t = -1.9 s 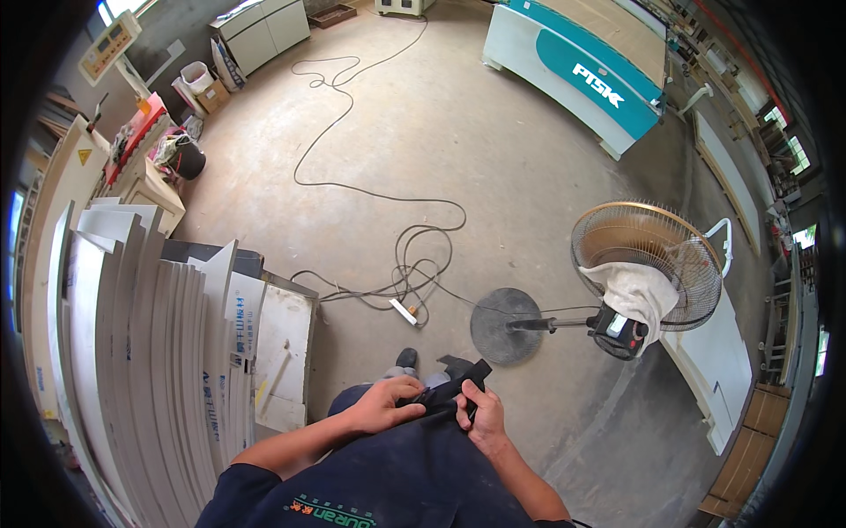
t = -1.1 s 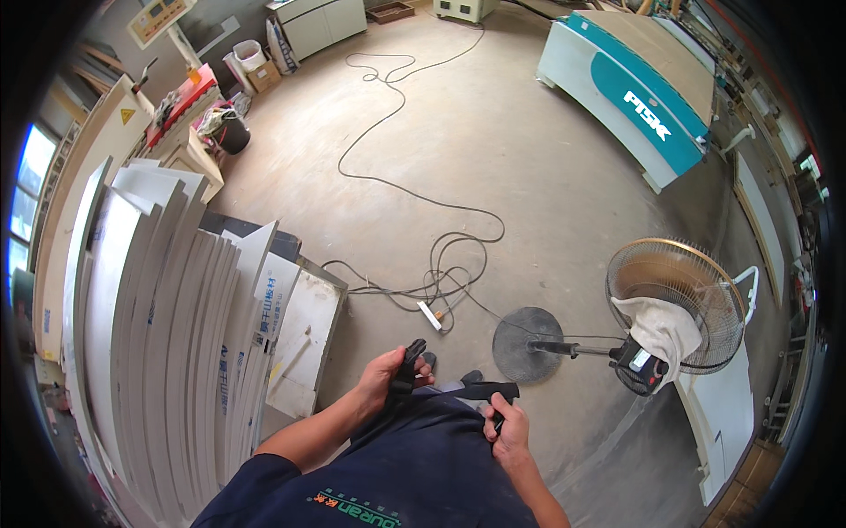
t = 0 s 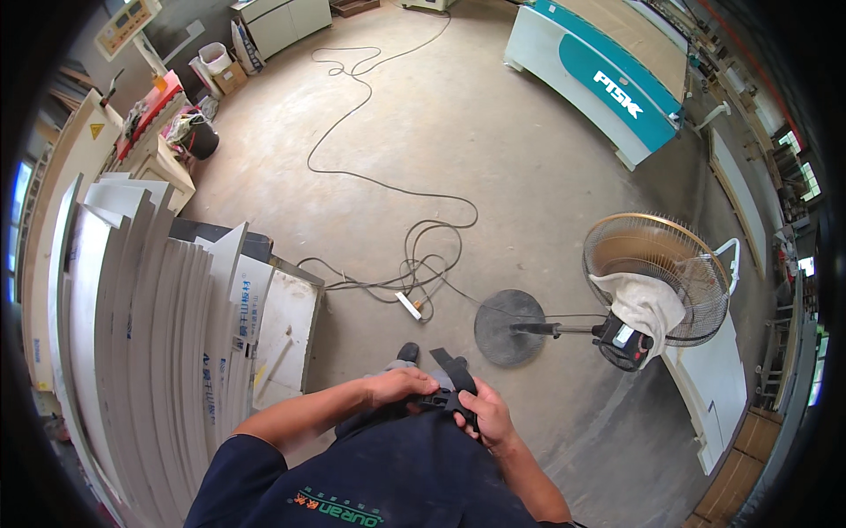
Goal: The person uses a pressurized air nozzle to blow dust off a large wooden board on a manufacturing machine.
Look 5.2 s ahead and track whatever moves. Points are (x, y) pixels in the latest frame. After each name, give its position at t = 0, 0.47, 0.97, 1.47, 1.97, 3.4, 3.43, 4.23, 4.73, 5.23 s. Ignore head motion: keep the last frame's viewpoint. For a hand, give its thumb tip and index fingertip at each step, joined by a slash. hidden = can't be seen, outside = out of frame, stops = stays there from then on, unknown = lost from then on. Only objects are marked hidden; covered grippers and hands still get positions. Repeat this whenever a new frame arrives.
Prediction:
left hand: (438, 386)/(436, 399) (433, 374)/(431, 397) (447, 383)/(450, 399) (405, 355)/(424, 346) (436, 384)/(428, 342) (371, 285)/(369, 280) (370, 278)/(368, 277) (464, 126)/(463, 134) (606, 101)/(606, 106) (638, 119)/(636, 121)
right hand: (463, 391)/(453, 383) (452, 408)/(458, 380) (451, 400)/(456, 395) (456, 386)/(449, 382) (453, 384)/(440, 385) (485, 283)/(485, 277) (479, 274)/(479, 267) (589, 159)/(594, 160) unknown

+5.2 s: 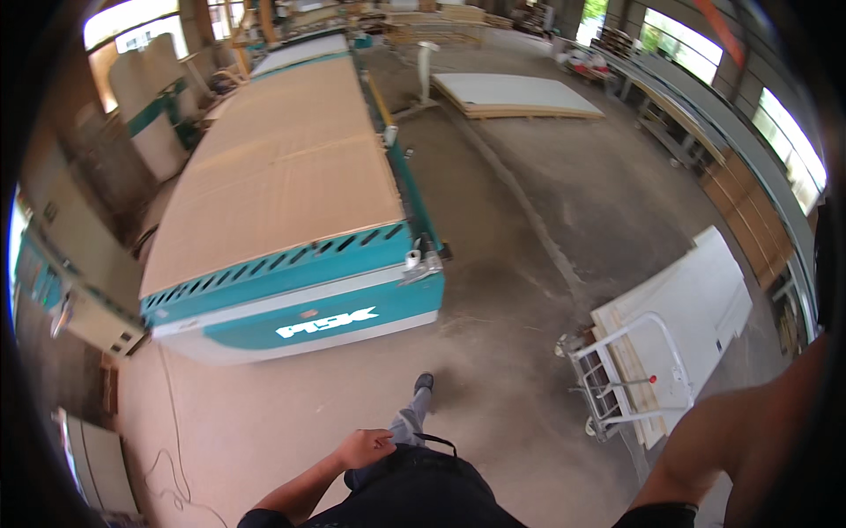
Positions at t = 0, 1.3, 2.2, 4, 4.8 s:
left hand: (394, 447)/(392, 438) (486, 225)/(482, 227) (448, 134)/(442, 139) unknown
right hand: (804, 349)/(804, 320) (572, 110)/(575, 107) (478, 28)/(480, 23) (418, 167)/(420, 170) (425, 122)/(424, 127)

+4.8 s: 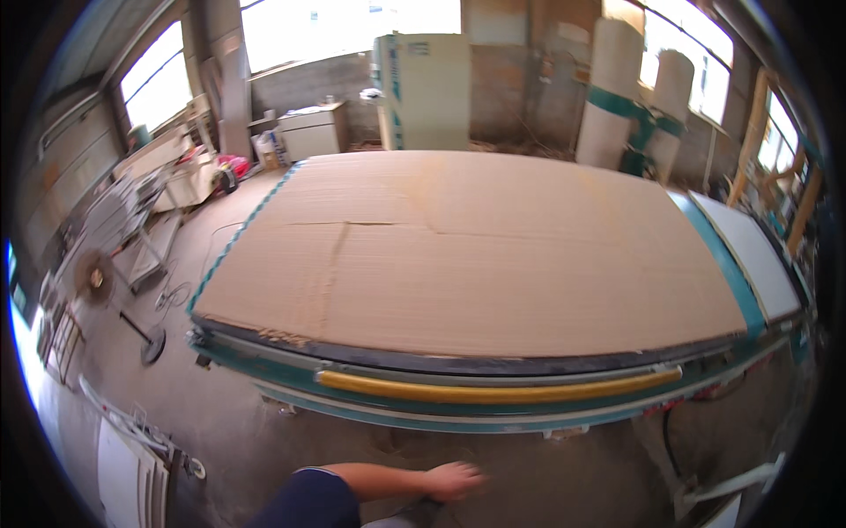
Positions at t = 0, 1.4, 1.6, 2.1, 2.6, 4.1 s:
metal air blow gun: hidden outside outside (185, 467) (146, 407) (120, 342)
yellowish air hose: hidden outside outside (222, 473) (177, 500) (143, 451)
left hand: (465, 493)/(482, 477) (173, 430)/(173, 430) (186, 444)/(191, 443) (177, 428)/(183, 415) (154, 417)/(161, 418) (124, 338)/(133, 337)
right hand: outside outside outside (210, 505)/(218, 504) (154, 426)/(162, 428) (124, 375)/(131, 371)

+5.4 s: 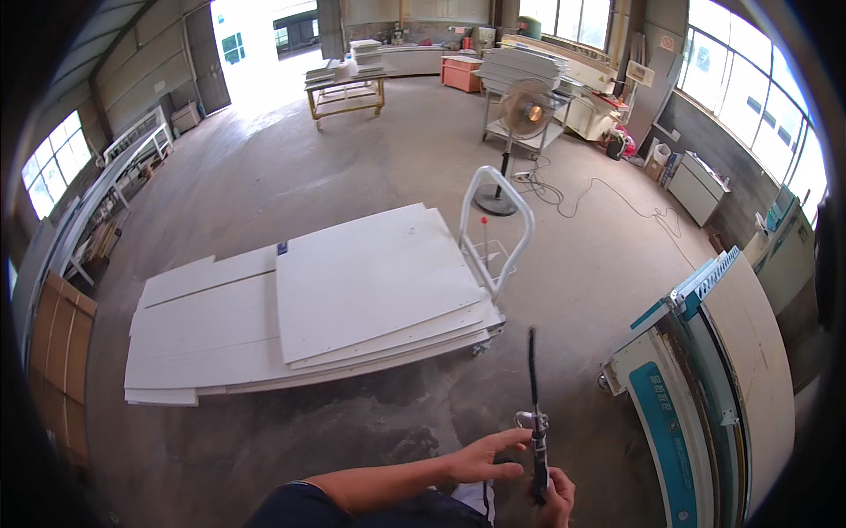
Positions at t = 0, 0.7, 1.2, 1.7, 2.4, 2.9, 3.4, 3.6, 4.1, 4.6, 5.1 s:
metal air blow gun: (539, 442) (261, 515) (146, 473) (95, 443) (73, 410) (63, 391) (60, 397) (64, 401) (63, 375) (63, 386) hidden
yellowish air hose: hidden outside outside outside hidden (108, 494) (119, 509) (114, 509) (94, 473) hidden hidden
left hand: (522, 471)/(537, 435) outside (160, 491)/(166, 483) (99, 445)/(107, 434) (75, 419)/(77, 412) (63, 405)/(67, 388) (59, 404)/(63, 394) (59, 394)/(62, 387) (64, 383)/(65, 369) (66, 385)/(72, 386) (167, 500)/(171, 501)
right hand: (546, 479)/(538, 474) outside (168, 511)/(173, 512) (107, 475)/(115, 475) (84, 438)/(90, 442) (73, 417)/(79, 421) (70, 419)/(74, 420) (66, 412)/(70, 415) (68, 397)/(73, 402) (69, 416)/(72, 410) unknown

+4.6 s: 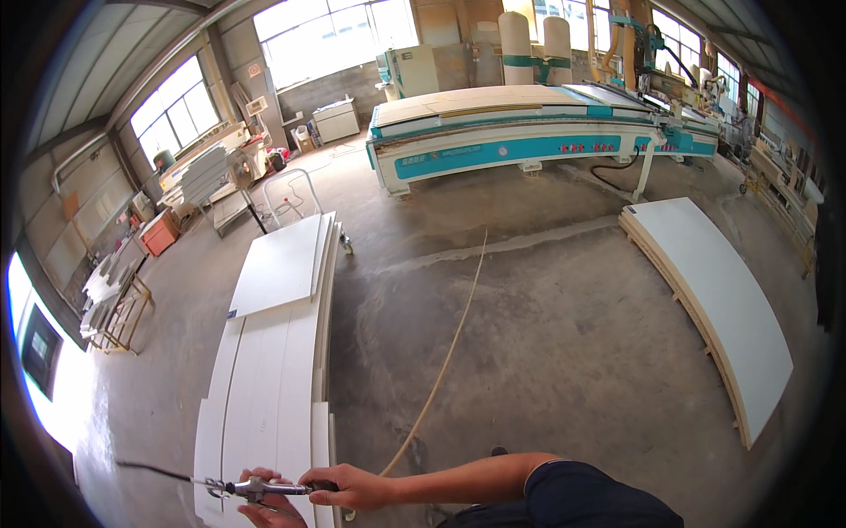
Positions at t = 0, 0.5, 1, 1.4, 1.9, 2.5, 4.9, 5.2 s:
metal air blow gun: (251, 490) (466, 225) (704, 262) (544, 209) (587, 142) (565, 142) hidden hidden
yellowish air hose: (451, 350) (495, 252) (425, 240) (454, 207) (486, 183) (468, 162) (478, 131) (479, 154)
left hand: (251, 489)/(257, 479) (438, 391)/(443, 400) (438, 305)/(429, 309) (509, 233)/(500, 236) (457, 199)/(455, 199) (485, 158)/(484, 161) (468, 123)/(468, 126) (465, 143)/(462, 145)
right hand: (312, 499)/(300, 486) (494, 277)/(469, 281) (683, 270)/(677, 280) (532, 233)/(533, 233) (574, 158)/(574, 165) (551, 160)/(553, 161) unknown

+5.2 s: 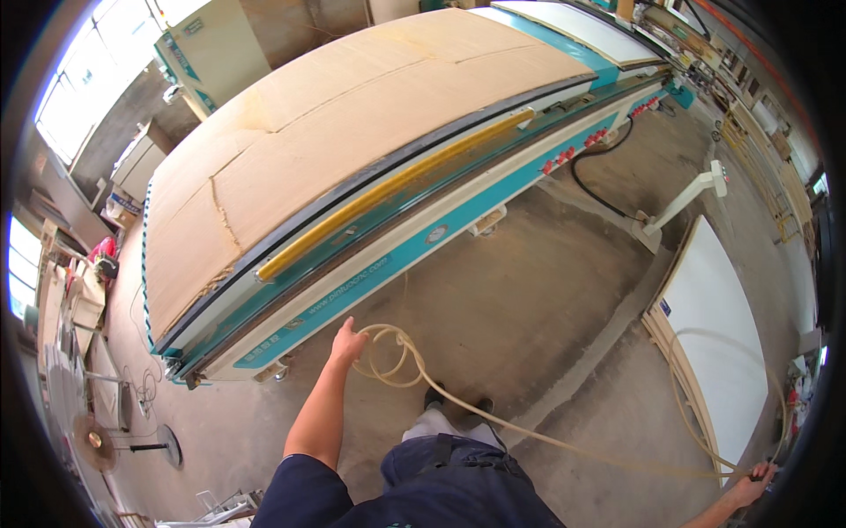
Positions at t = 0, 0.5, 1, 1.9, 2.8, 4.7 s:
metal air blow gun: hidden hidden (593, 329) (448, 286) (516, 274) (693, 241)
yellowish air hose: (418, 363) (456, 339) (408, 320) (423, 325) (471, 268) (472, 240)
left hand: (366, 334)/(355, 321) (430, 294)/(428, 293) (402, 327)/(404, 332) (373, 305)/(366, 289) (464, 241)/(461, 239) (465, 285)/(461, 268)

